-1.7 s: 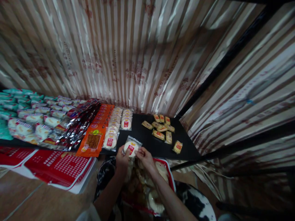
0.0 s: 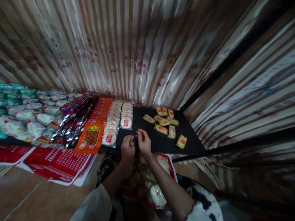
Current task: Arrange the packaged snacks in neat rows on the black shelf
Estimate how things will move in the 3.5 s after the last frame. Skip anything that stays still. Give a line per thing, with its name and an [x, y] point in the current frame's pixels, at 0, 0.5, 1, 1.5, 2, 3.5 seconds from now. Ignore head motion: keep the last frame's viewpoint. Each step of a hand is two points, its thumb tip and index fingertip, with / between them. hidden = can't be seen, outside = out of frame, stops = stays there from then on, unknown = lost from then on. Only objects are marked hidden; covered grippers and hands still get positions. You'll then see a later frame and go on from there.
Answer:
white rice cracker packet: hidden hidden hidden [132, 171] [133, 180] [126, 127]
left hand: [130, 143]/[134, 138] [128, 178]/[124, 167] unknown
right hand: [139, 133]/[138, 130] [135, 169]/[132, 161] [133, 171]/[130, 173] unknown

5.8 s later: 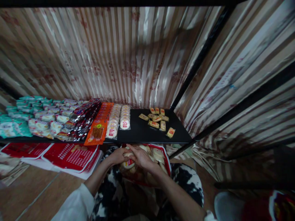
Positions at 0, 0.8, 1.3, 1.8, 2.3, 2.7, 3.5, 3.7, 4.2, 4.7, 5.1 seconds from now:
white rice cracker packet: [129, 162] [126, 131] [125, 128] [125, 128] [125, 127] [125, 127] [125, 127] [125, 127] [125, 127] hidden hidden
white rice cracker packet: hidden hidden hidden hidden hidden hidden [129, 155] [129, 154] [127, 139] [125, 133] [125, 131]
left hand: [128, 160]/[131, 159] [124, 141]/[127, 134] [125, 137]/[127, 130] [125, 138]/[127, 133] [126, 155]/[126, 149] [126, 155]/[128, 152] [126, 147]/[125, 149] [126, 151]/[125, 151] [122, 139]/[122, 136] [124, 140]/[126, 134] [124, 138]/[126, 133]
right hand: [131, 158]/[126, 146] [129, 130]/[129, 130] [129, 129]/[129, 128] [131, 129]/[132, 127] [134, 156]/[132, 149] [133, 159]/[129, 153] [134, 151]/[133, 154] [133, 150]/[132, 151] [130, 137]/[130, 138] [129, 132]/[130, 131] [129, 132]/[129, 130]

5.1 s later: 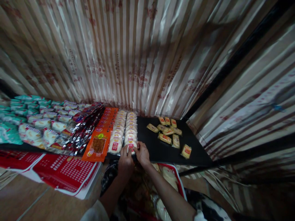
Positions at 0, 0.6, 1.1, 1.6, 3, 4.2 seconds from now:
white rice cracker packet: hidden hidden hidden hidden [132, 167] [130, 146]
left hand: [129, 155]/[132, 148] [130, 152]/[132, 145] [134, 164]/[138, 158] [149, 198]/[154, 197] [127, 171]/[126, 166] [130, 156]/[132, 149]
right hand: [135, 147]/[135, 144] [134, 144]/[135, 143] [152, 171]/[149, 169] [159, 193]/[156, 191] [135, 170]/[138, 168] [135, 145]/[135, 145]

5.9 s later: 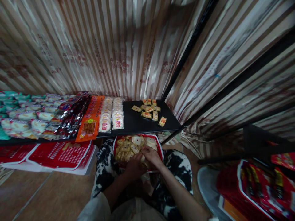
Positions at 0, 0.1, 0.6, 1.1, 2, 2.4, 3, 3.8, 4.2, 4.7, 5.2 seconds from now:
white rice cracker packet: [143, 159] [141, 157] [125, 147] [125, 149] [121, 131] [119, 126] [119, 123] stops
white rice cracker packet: hidden hidden hidden hidden hidden hidden hidden hidden [149, 160] [144, 150] [127, 142]
left hand: [144, 168]/[144, 154] [141, 164]/[143, 153] [124, 143]/[124, 142] [126, 142]/[125, 134] [117, 130]/[118, 125] [115, 131]/[115, 123] [118, 131]/[120, 124] [126, 142]/[129, 137] [139, 162]/[144, 159] [136, 152]/[137, 145] [123, 142]/[124, 140]
right hand: [143, 151]/[142, 151] [141, 149]/[140, 151] [129, 147]/[131, 148] [127, 146]/[126, 139] [125, 131]/[126, 127] [123, 127]/[123, 127] [123, 124]/[123, 123] [146, 140]/[145, 138] [156, 154]/[156, 155] [150, 144]/[149, 146] [130, 140]/[131, 140]

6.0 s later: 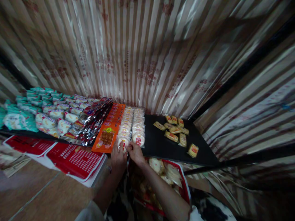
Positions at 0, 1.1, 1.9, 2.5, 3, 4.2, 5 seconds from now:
white rice cracker packet: [123, 144] [125, 136] stops
white rice cracker packet: hidden hidden hidden [156, 166] [159, 165] [147, 163] [129, 160]
left hand: [125, 150]/[123, 142] [128, 141]/[125, 134] [130, 143]/[126, 134] [154, 178]/[156, 171] [157, 170]/[160, 166] [141, 170]/[139, 165] [125, 159]/[122, 152]
right hand: [127, 147]/[126, 148] [139, 142]/[139, 135] [142, 145]/[143, 136] [163, 177]/[158, 170] [161, 168]/[158, 163] [152, 170]/[152, 168] [133, 159]/[133, 156]

